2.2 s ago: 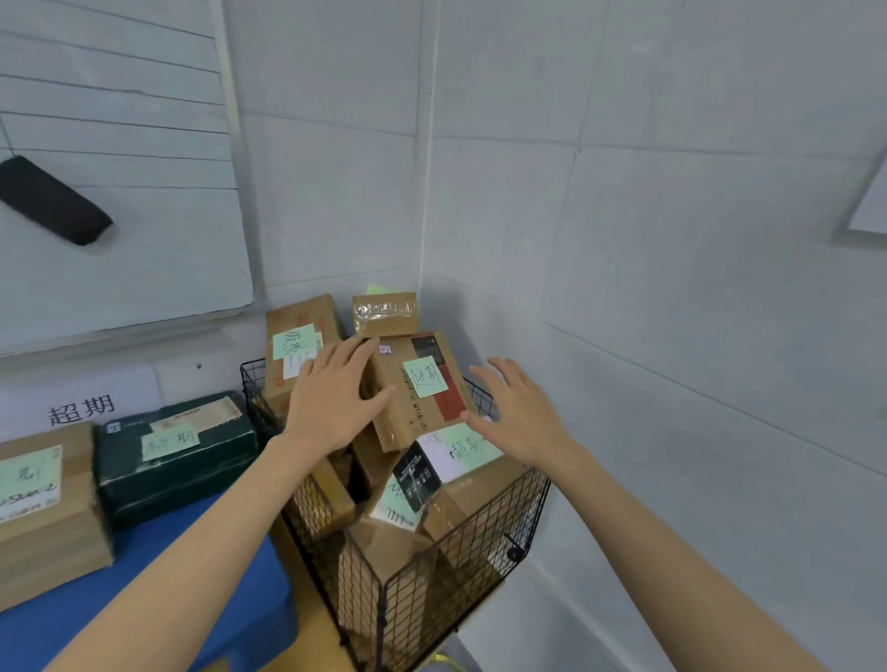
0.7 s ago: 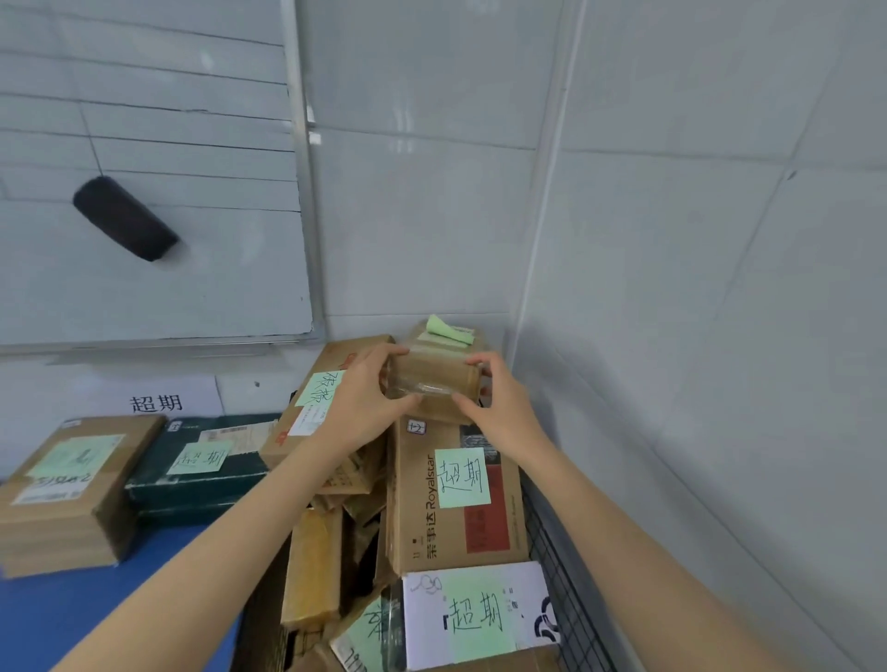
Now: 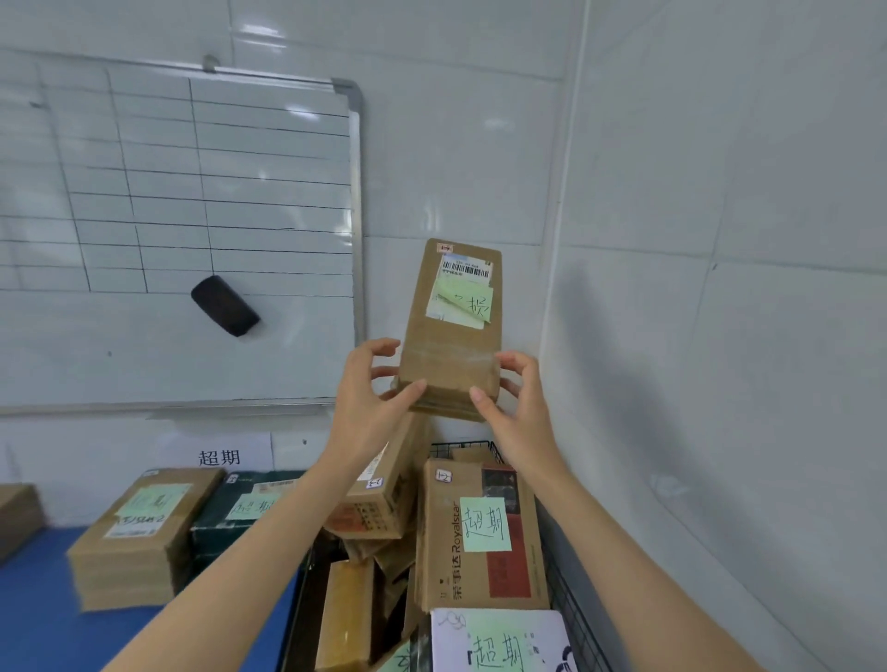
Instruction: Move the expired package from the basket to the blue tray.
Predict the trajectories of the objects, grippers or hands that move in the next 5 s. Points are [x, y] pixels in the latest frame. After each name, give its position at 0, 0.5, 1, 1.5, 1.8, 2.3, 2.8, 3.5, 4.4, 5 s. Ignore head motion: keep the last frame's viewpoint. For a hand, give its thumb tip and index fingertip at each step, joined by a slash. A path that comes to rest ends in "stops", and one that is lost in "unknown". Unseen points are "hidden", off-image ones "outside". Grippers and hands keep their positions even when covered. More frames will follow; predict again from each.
narrow taped brown box with green note: [452, 327] [435, 291] [430, 308] [417, 312] [421, 314] [368, 378] [119, 447] outside outside outside
left hand: [422, 379]/[398, 342] [414, 387]/[387, 326] [414, 425]/[386, 317] [407, 435]/[398, 347] [404, 441]/[394, 354] [350, 526]/[334, 411] [114, 637]/[71, 489] outside outside outside
right hand: [470, 391]/[493, 357] [458, 390]/[482, 317] [445, 423]/[464, 320] [441, 432]/[432, 344] [440, 439]/[442, 351] [396, 518]/[387, 407] [187, 608]/[170, 468] outside outside outside

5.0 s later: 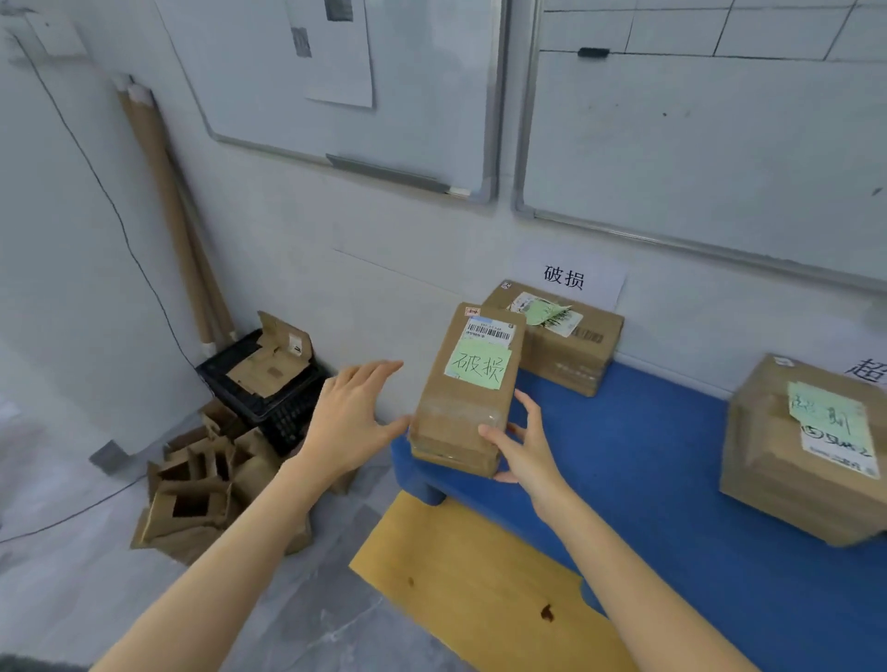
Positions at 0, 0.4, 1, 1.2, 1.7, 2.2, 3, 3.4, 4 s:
narrow taped brown box with green note: [468, 388] [469, 403] [474, 401] [472, 402] [474, 399] [494, 379] stops
left hand: [412, 412]/[399, 359] [385, 392]/[384, 352] [384, 382]/[386, 354] [385, 381]/[388, 354] [382, 387]/[387, 358] [444, 399]/[452, 361] outside unknown
right hand: [481, 427]/[513, 387] [458, 424]/[492, 403] [431, 441]/[466, 410] [425, 440]/[462, 413] [424, 433]/[463, 408] [497, 433]/[532, 405] unknown

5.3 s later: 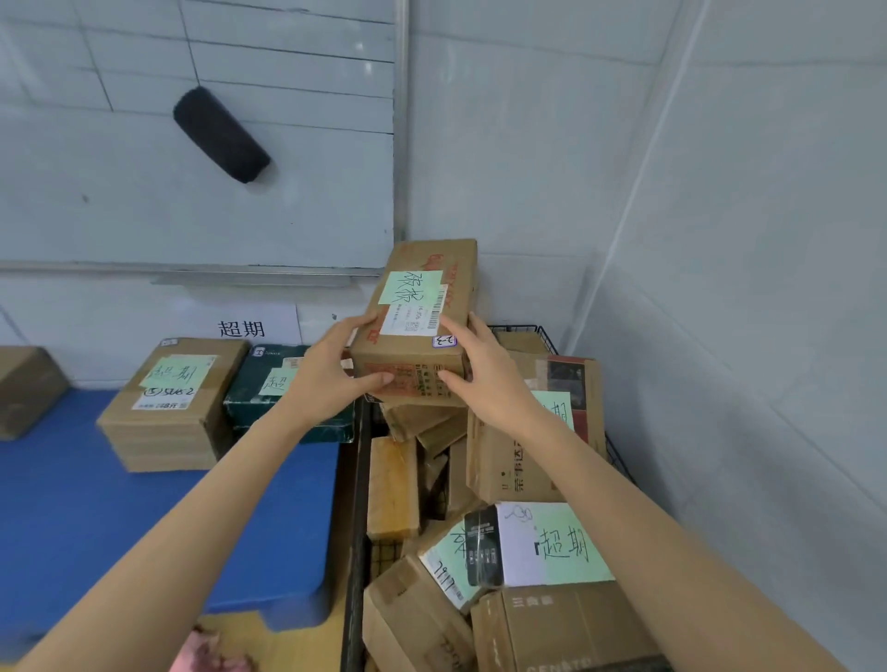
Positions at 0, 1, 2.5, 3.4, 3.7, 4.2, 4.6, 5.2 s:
brown box with red print, shipping label and green note: [417, 319] [453, 195] hidden outside outside outside outside outside
left hand: [390, 377]/[377, 315] [455, 355]/[401, 236] unknown
right hand: [442, 373]/[443, 311] [519, 334]/[583, 210] unknown

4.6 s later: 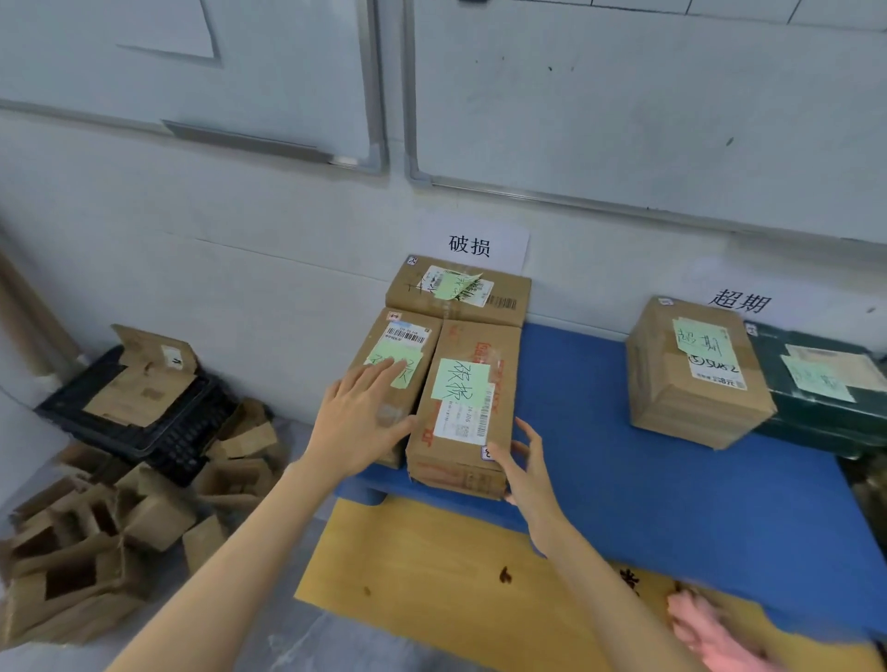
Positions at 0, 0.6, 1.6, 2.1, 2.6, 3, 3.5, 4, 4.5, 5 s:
left hand: [417, 412]/[403, 358] [428, 397]/[424, 348] outside outside outside outside outside outside outside outside
right hand: [487, 443]/[512, 419] [486, 437]/[517, 400] outside outside outside outside outside outside outside outside

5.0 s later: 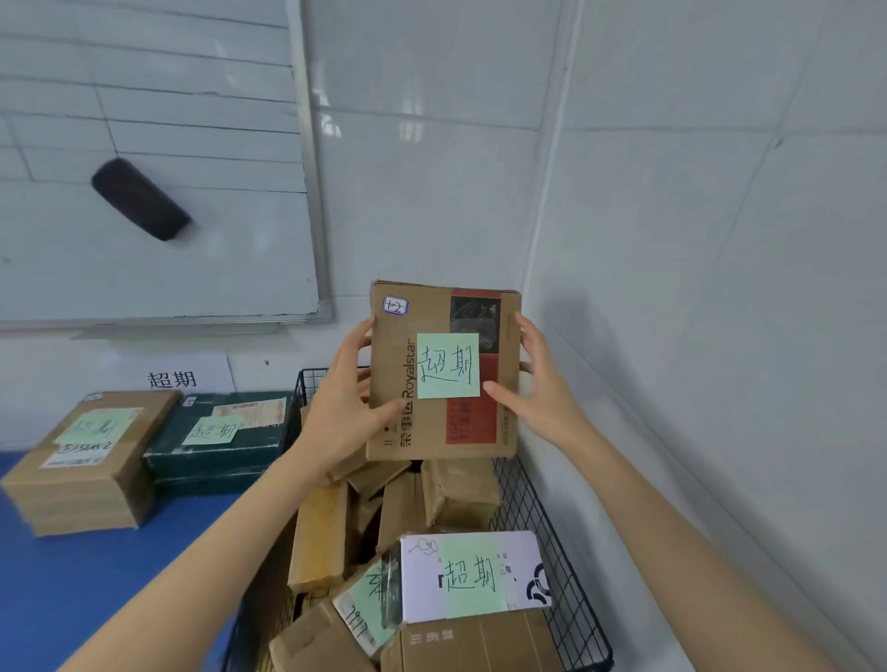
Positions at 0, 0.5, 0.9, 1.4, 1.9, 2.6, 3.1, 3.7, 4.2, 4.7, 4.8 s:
flat Royalstar box with red and black panel: [443, 371] [421, 313] [412, 270] [403, 248] [349, 238] [52, 351] outside outside outside [40, 616] [48, 614]
left hand: [408, 399]/[378, 319] [387, 342]/[335, 261] [371, 318]/[314, 233] [340, 295]/[298, 209] [280, 323]/[221, 223] outside outside outside outside outside outside
right hand: [483, 384]/[514, 314] [468, 342]/[509, 264] [460, 313]/[510, 225] [458, 288]/[502, 207] [415, 297]/[457, 212] [147, 379]/[198, 272] outside/[16, 318] [17, 534]/[72, 467] [67, 582]/[118, 527] [111, 587]/[154, 530] [117, 582]/[160, 526]

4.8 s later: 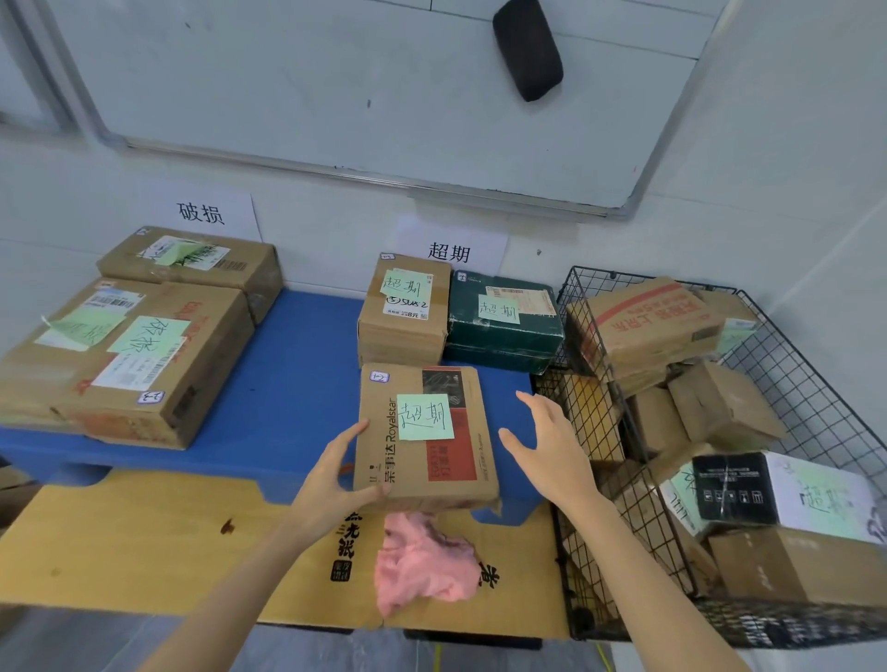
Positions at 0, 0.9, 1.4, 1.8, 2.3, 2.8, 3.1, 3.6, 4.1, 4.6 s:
flat Royalstar box with red and black panel: [425, 434] [501, 424] [513, 411] [515, 407] [520, 414] stops
white and black box with green note: [793, 496] [793, 496] [793, 496] [793, 496] [793, 496] [793, 496] [793, 496] [793, 496] [798, 493] [750, 468]
left hand: [391, 488]/[367, 421] [473, 479]/[453, 409] [486, 460]/[466, 395] [477, 446]/[459, 384] [455, 397]/[443, 348] [652, 396]/[628, 329] [832, 449]/[794, 363] [809, 510]/[793, 428] [795, 525]/[784, 442] [729, 496]/[720, 421]
right hand: [503, 425]/[520, 387] [536, 425]/[553, 392] [540, 425]/[557, 395] [531, 426]/[548, 392] [527, 400]/[544, 350] [730, 413]/[749, 354] [868, 465]/[876, 401] [867, 509]/[869, 437] [856, 508]/[851, 441] [818, 513]/[807, 427]

